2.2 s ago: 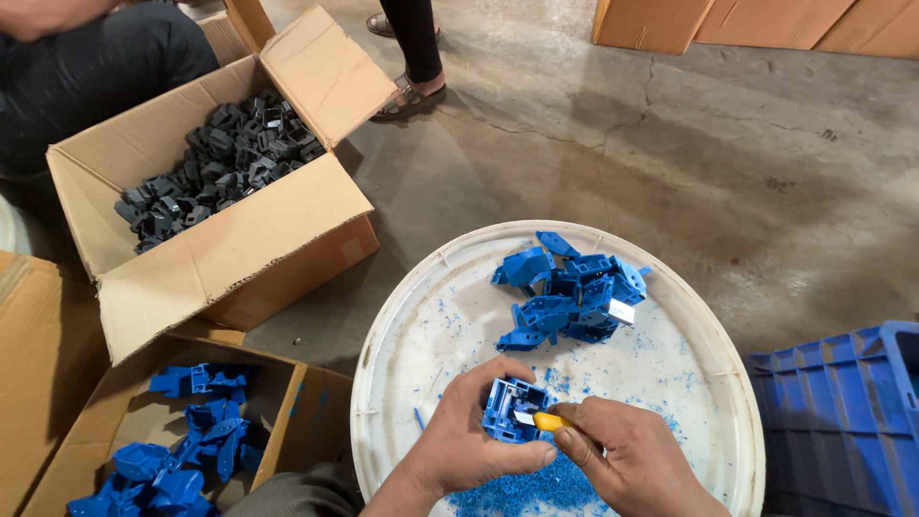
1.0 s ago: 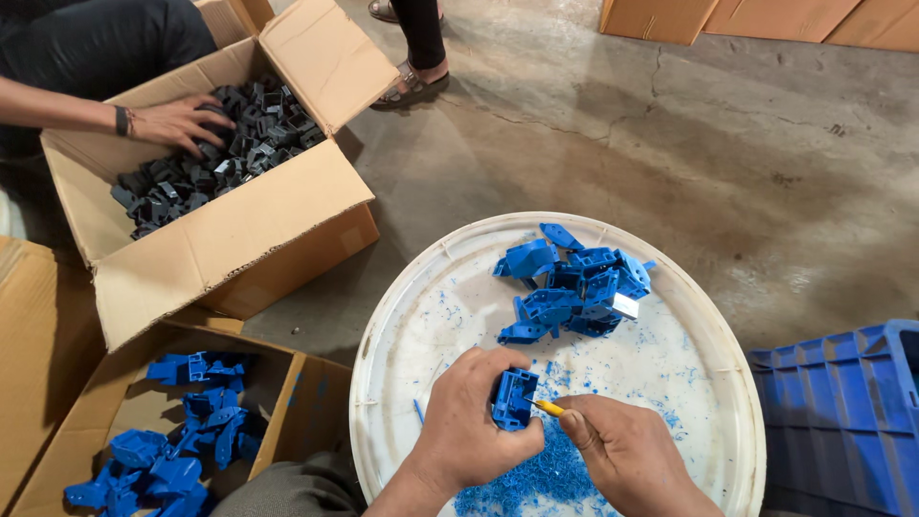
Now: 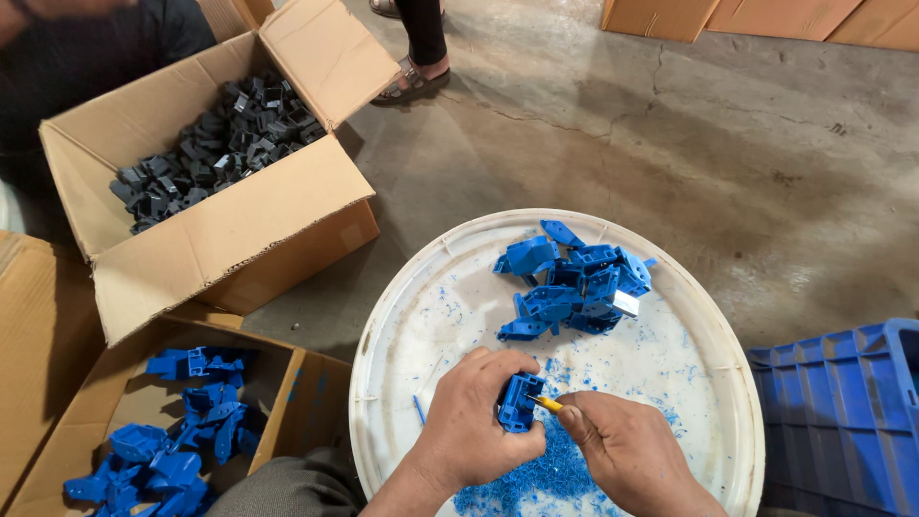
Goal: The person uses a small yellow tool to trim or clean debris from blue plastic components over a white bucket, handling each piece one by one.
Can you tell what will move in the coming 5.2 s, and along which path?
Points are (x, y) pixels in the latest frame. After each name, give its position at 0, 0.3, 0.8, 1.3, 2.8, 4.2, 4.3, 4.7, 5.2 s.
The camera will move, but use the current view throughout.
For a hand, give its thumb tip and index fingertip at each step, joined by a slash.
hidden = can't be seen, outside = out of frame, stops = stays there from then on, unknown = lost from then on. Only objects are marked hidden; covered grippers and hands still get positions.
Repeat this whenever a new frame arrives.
left hand: (533, 425)/(532, 376) (530, 425)/(531, 377) (557, 421)/(537, 384) (562, 418)/(533, 375) (546, 421)/(533, 372) stops
right hand: (562, 408)/(559, 410) (557, 409)/(559, 416) (559, 417)/(545, 370) (562, 401)/(554, 406) (564, 412)/(555, 395) (558, 413)/(554, 386) stops

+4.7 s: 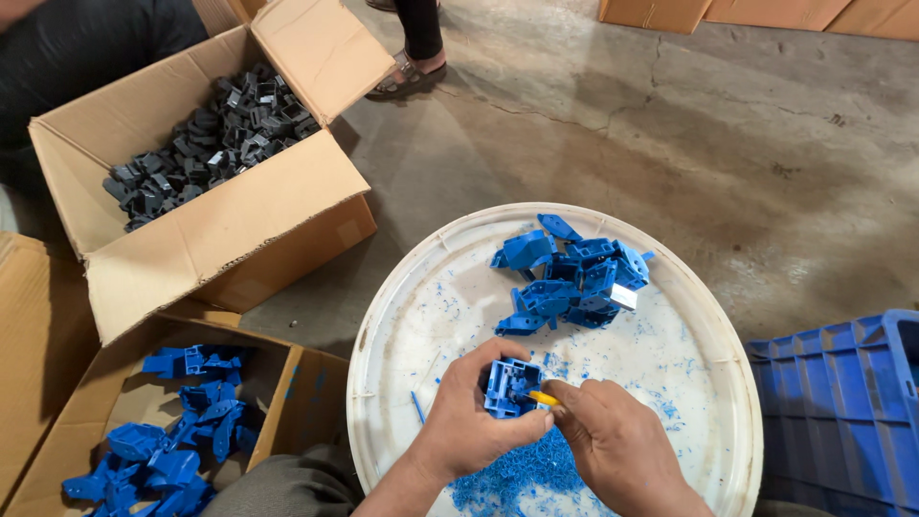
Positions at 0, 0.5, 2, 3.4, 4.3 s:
small yellow-handled knife: (544, 398) (547, 399) (543, 407) (539, 419) (547, 404)
left hand: (547, 420)/(533, 372) (546, 420)/(533, 372) (540, 428)/(529, 381) (532, 450)/(536, 393) (537, 430)/(531, 375)
right hand: (557, 415)/(546, 383) (555, 414)/(551, 383) (553, 416)/(544, 405) (549, 439)/(550, 409) (557, 416)/(552, 399)

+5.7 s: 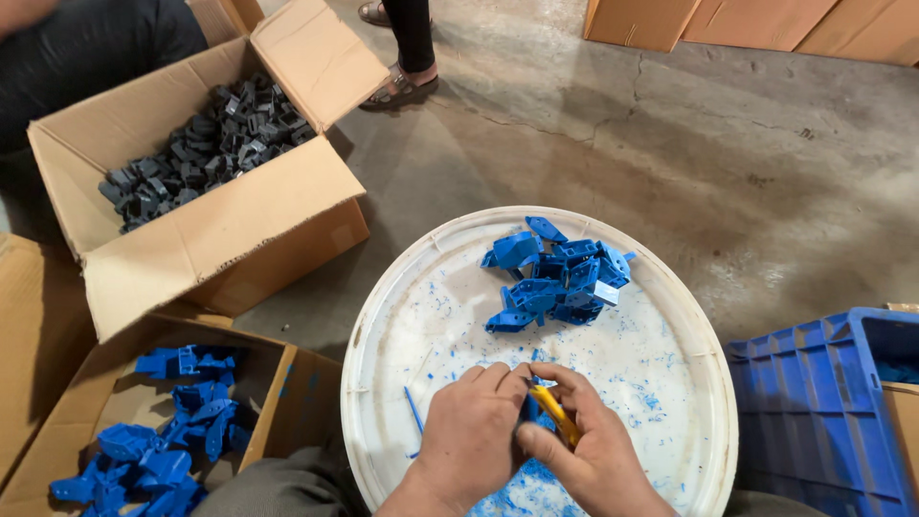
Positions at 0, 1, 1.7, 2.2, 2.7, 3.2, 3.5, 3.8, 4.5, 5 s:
small yellow-handled knife: (551, 409) (560, 395) (559, 408) (554, 417) (556, 419) (555, 419) (554, 423) (555, 426) (553, 415) (577, 443)
blue plastic housing: (528, 408) (502, 393) (515, 428) (513, 435) (512, 434) (512, 434) (510, 435) (512, 433) (513, 410) (500, 391)
left hand: (536, 430)/(530, 369) (500, 365)/(507, 354) (509, 369)/(519, 384) (518, 381)/(522, 394) (519, 378)/(525, 394) (520, 376)/(523, 396) (519, 379)/(521, 396) (518, 381)/(519, 397) (513, 396)/(509, 370) (507, 375)/(491, 351)
right hand: (529, 436)/(536, 371) (552, 406)/(535, 403) (533, 435)/(542, 402) (517, 432)/(553, 428) (522, 428)/(557, 423) (520, 428)/(557, 421) (520, 431)/(557, 427) (518, 430)/(556, 438) (514, 437)/(555, 433) (525, 473)/(552, 466)

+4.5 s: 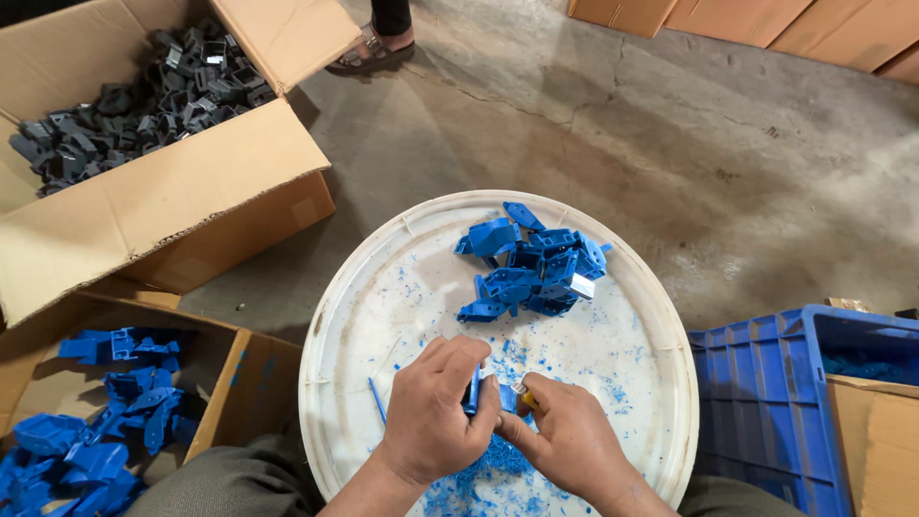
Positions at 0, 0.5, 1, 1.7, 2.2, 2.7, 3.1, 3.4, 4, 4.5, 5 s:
small yellow-handled knife: (528, 399) (550, 425) (567, 447) hidden hidden hidden outside (522, 514) (524, 514) (519, 503) (518, 506)
blue plastic housing: (491, 396) (478, 377) (152, 467) hidden hidden hidden hidden hidden hidden hidden hidden
blue plastic housing: (481, 312) (481, 312) (481, 312) hidden hidden hidden outside outside outside outside outside
left hand: (491, 382)/(488, 355) (486, 360)/(470, 335) (191, 439)/(138, 433) outside/(339, 514) unknown
right hand: (489, 422)/(530, 416) (498, 457)/(524, 448) (528, 455)/(520, 436) outside/(468, 502) outside outside outside/(467, 511) (509, 497)/(499, 479) outside/(497, 482) (493, 516)/(498, 477) outside/(501, 486)

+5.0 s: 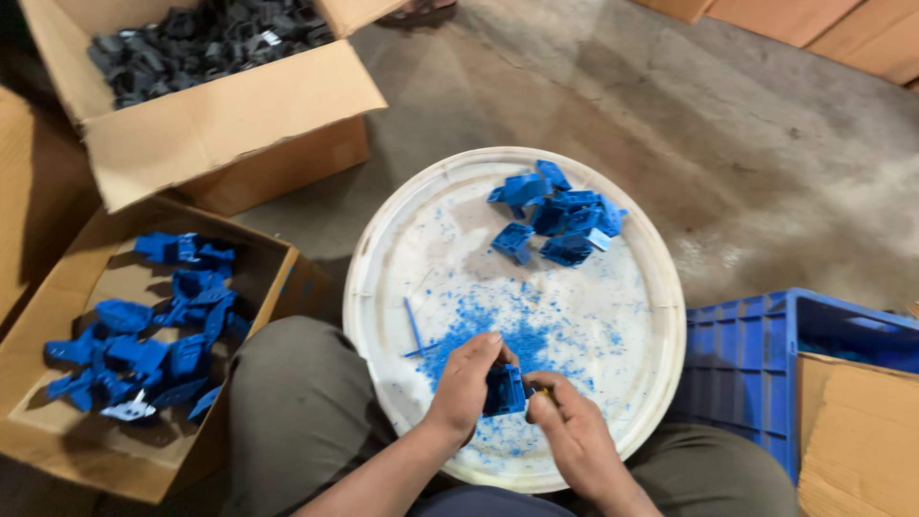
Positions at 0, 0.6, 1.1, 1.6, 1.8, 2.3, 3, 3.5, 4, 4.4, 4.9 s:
small yellow-handled knife: (543, 398) (549, 417) stops
blue plastic housing: (503, 391) (512, 420) (515, 428) stops
left hand: (499, 341)/(512, 361) (534, 369)/(521, 393) (539, 384)/(523, 402) stops
right hand: (528, 408)/(529, 382) (503, 464)/(533, 402) (499, 466)/(539, 419) (501, 460)/(539, 420) (501, 460)/(541, 420) (500, 461)/(541, 419) (499, 461)/(540, 421) stops

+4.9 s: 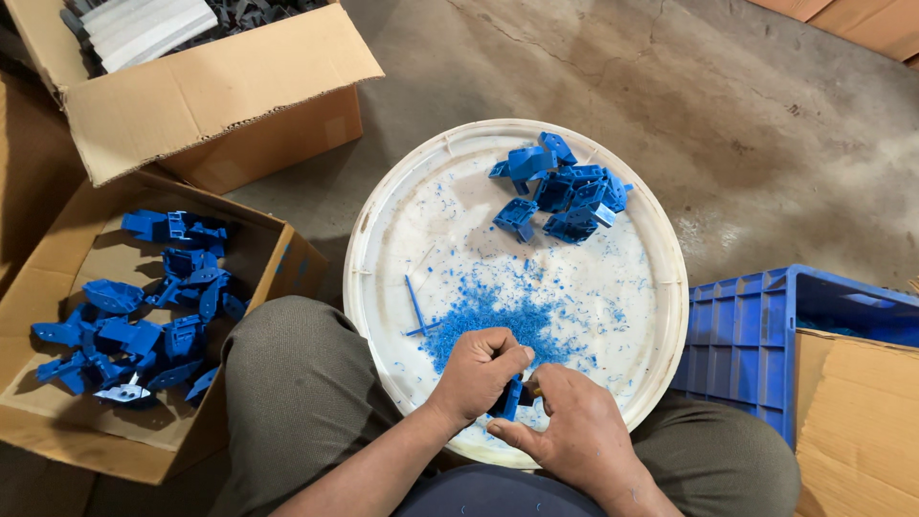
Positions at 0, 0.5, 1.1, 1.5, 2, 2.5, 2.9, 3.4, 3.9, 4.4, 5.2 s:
small yellow-handled knife: (534, 391) (533, 391) (530, 394) (526, 404) (528, 388) (529, 393) (530, 392) (531, 397) (531, 404) (532, 393) (548, 370)
blue plastic housing: (508, 398) (508, 398) (507, 394) (508, 385) (507, 390) (508, 388) (509, 390) (506, 387) (506, 387) (505, 376) (514, 377)
left hand: (528, 354)/(511, 375) (529, 354)/(512, 375) (527, 351)/(511, 372) (525, 343)/(506, 365) (527, 346)/(511, 365) (527, 344)/(510, 363) (528, 345)/(509, 366) (525, 342)/(504, 363) (525, 342)/(504, 363) (514, 328)/(505, 348) (514, 327)/(518, 357)
right hand: (492, 430)/(534, 394) (494, 430)/(531, 392) (494, 421)/(531, 395) (491, 409)/(529, 414) (486, 424)/(530, 392) (487, 420)/(530, 401) (487, 420)/(534, 400) (488, 418)/(534, 403) (487, 416)/(536, 409) (495, 406)/(535, 404) (501, 401)/(540, 368)

